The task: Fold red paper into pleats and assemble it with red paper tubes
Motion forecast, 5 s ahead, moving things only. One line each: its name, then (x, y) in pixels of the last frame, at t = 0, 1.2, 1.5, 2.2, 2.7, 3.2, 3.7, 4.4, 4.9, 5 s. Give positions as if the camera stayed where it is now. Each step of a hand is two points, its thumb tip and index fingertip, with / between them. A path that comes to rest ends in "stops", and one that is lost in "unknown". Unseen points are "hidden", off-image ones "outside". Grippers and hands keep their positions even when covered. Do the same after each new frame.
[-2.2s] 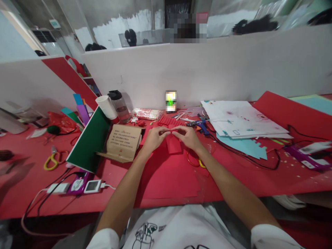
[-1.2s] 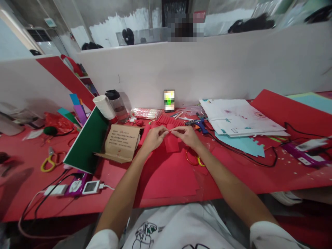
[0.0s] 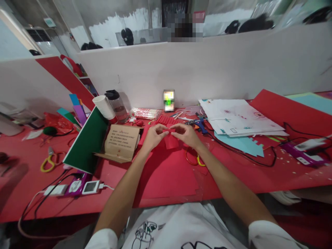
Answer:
left hand: (170, 131)/(168, 130) (167, 131)/(168, 131) (168, 132)/(169, 133) (171, 132)/(166, 137) (171, 133)/(170, 131) (169, 132)/(169, 130) (169, 131)/(171, 130) (172, 133)/(170, 137) (170, 131)/(169, 134) (169, 131)/(169, 134)

